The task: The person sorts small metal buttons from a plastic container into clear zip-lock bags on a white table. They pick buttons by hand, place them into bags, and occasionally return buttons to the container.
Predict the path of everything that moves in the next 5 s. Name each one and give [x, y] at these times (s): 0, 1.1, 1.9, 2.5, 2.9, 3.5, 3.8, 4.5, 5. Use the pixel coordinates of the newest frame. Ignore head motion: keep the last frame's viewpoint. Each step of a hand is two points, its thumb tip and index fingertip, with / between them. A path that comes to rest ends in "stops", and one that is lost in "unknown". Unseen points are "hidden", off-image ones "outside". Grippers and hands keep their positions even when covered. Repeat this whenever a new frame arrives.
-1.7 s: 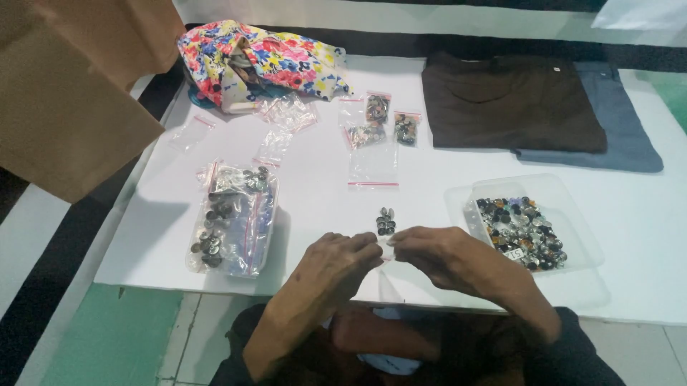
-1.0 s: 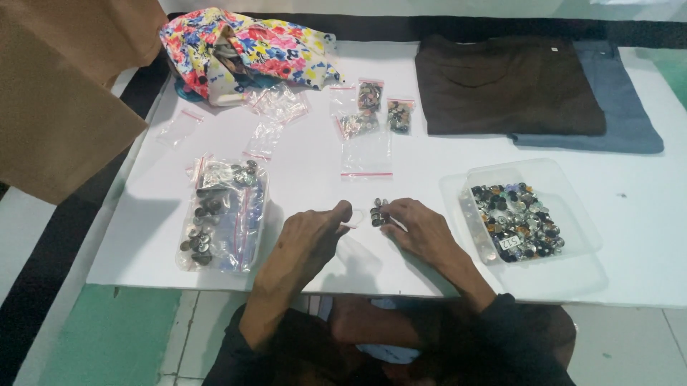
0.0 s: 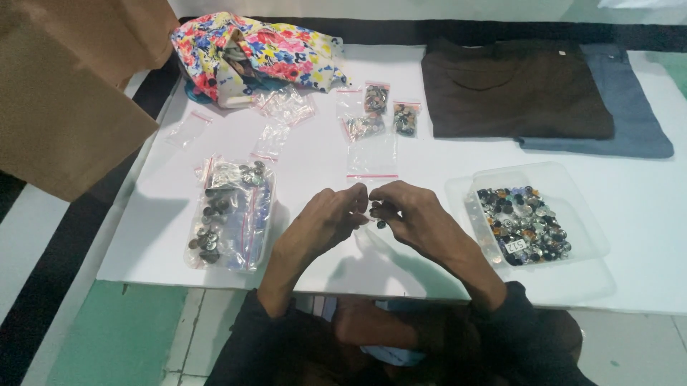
small clear zip-lock bag: [362, 220] [363, 221] [356, 216] [353, 223] [357, 224] [344, 220] [342, 226] [348, 224] [346, 217]
pair of dark buttons: [381, 222] [381, 222] [381, 222] [381, 222] [381, 222] [373, 213] [366, 206] hidden hidden
left hand: [360, 220]/[366, 205] [353, 220]/[355, 207] [350, 220]/[353, 205] [347, 223]/[349, 211] [354, 220]/[353, 208] [336, 222]/[335, 210] [339, 224]/[341, 209] [349, 222]/[345, 213] [356, 210]/[346, 193]
right hand: [378, 212]/[369, 198] [397, 216]/[392, 210] [379, 203]/[370, 194] [393, 206]/[384, 198] [368, 207]/[359, 195] [372, 232]/[367, 222] [369, 210]/[364, 199] [361, 217]/[356, 210] [365, 210]/[362, 196]

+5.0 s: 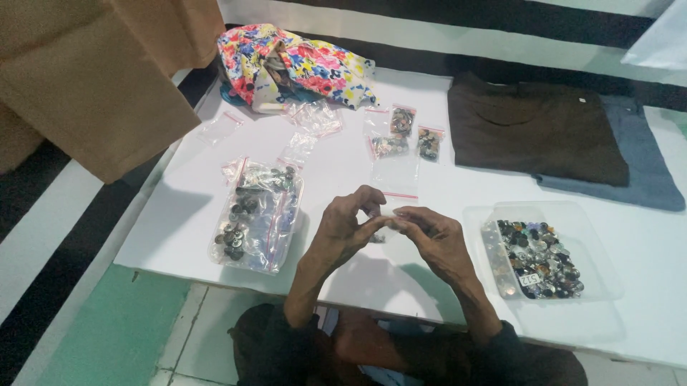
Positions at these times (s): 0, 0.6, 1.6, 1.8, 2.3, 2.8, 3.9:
small clear zip-lock bag: [380, 228] [375, 231] [369, 221] [385, 220] [286, 208] [263, 205] [256, 203]
left hand: [392, 223]/[384, 205] [382, 212]/[377, 209] [362, 198]/[357, 197] [365, 205]/[354, 194] [244, 200]/[224, 182] [238, 201]/[227, 183] [232, 201]/[229, 178]
right hand: [398, 224]/[396, 210] [384, 211]/[381, 209] [373, 229]/[376, 211] [390, 223]/[391, 205] [286, 203]/[295, 184] [270, 202]/[269, 188] [262, 218]/[264, 198]

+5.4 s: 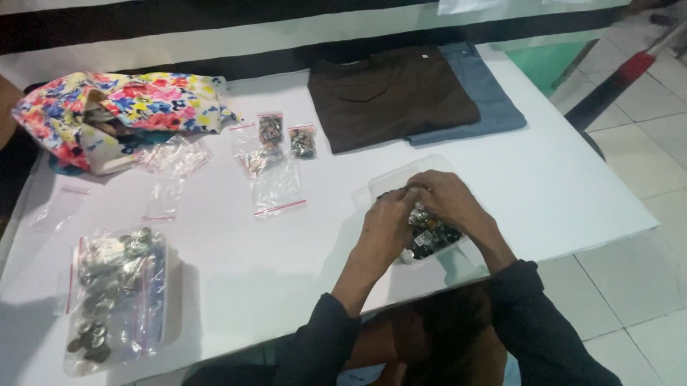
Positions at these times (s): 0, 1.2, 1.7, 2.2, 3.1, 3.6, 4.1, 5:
left hand: [404, 219]/[418, 198] [390, 197]/[401, 179] [396, 190]/[404, 173] [402, 201]/[402, 195] [403, 204]/[404, 193] [396, 208]/[405, 202] [397, 204]/[404, 199] [396, 204]/[399, 200]
right hand: [415, 187]/[408, 182] [416, 199]/[408, 196] [416, 185]/[410, 193] [422, 175]/[412, 179] [417, 201]/[409, 191] [435, 207]/[429, 208] [424, 199]/[412, 198] [421, 189]/[409, 185]

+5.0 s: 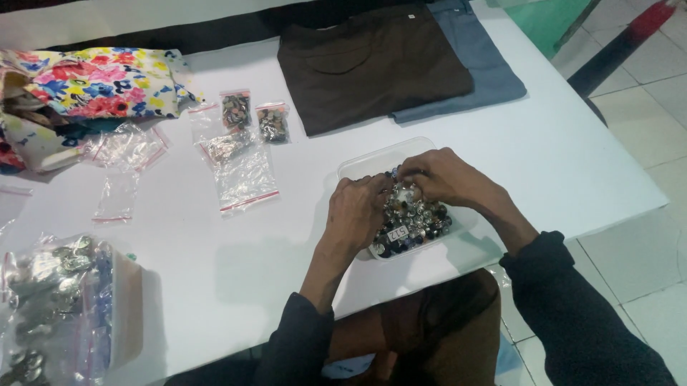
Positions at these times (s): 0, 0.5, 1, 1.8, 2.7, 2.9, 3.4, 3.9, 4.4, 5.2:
left hand: [383, 195]/[387, 190] [382, 196]/[388, 187] [387, 192]/[391, 182] [260, 250]/[260, 244] [253, 253]/[257, 246] [254, 254]/[257, 245] [259, 255]/[259, 242] [254, 263]/[242, 242] [387, 220]/[400, 207] [393, 191]/[393, 179]
right hand: [411, 177]/[398, 172] [409, 186]/[402, 180] [400, 187]/[389, 173] [270, 246]/[270, 236] [273, 248]/[270, 238] [273, 248]/[272, 237] [272, 248]/[272, 237] [275, 250]/[276, 232] [436, 212]/[430, 208] [419, 203]/[412, 197]

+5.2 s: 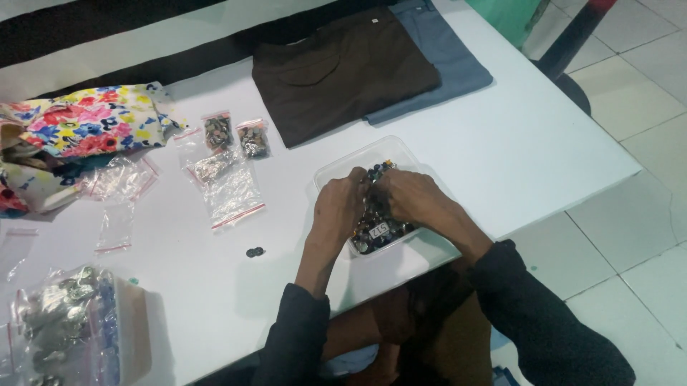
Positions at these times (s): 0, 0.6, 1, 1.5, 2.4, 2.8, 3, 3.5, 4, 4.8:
left hand: [361, 191]/[362, 179] [353, 186]/[368, 166] [358, 186]/[367, 170] [350, 187]/[365, 161] [367, 184]/[374, 167] [363, 184]/[370, 176] [361, 184]/[365, 177] [364, 185]/[365, 176] [358, 178]/[359, 166] [361, 170]/[365, 163]
right hand: [390, 199]/[384, 194] [380, 196]/[376, 192] [382, 167]/[375, 163] [397, 186]/[391, 177] [379, 182]/[366, 183] [375, 176]/[365, 175] [376, 177]/[366, 166] [375, 177]/[368, 174] [375, 162]/[365, 155] [363, 166]/[359, 154]

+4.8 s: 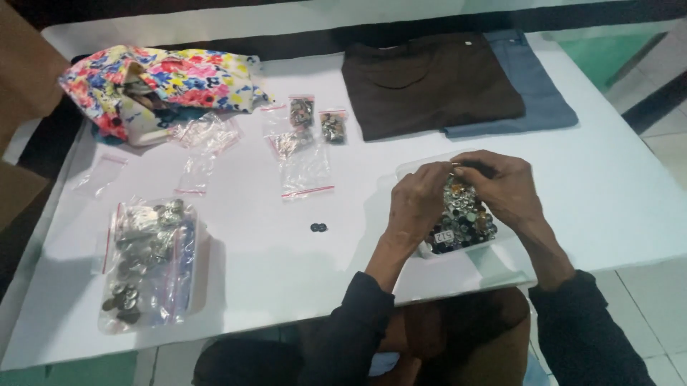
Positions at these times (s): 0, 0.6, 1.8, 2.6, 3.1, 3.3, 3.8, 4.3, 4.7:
left hand: [444, 174]/[451, 168] [311, 246]/[313, 241] [314, 243]/[310, 232] [416, 223]/[422, 210] [419, 209]/[428, 200] [413, 196]/[424, 187] [434, 202]/[443, 187] [435, 196]/[434, 191] [432, 197]/[436, 190]
right hand: [454, 169]/[453, 157] [326, 241]/[327, 235] [322, 240]/[329, 226] [446, 202]/[440, 194] [429, 201]/[424, 193] [446, 198]/[441, 191] [449, 193]/[435, 196] [455, 195]/[448, 191] [447, 191]/[447, 193]

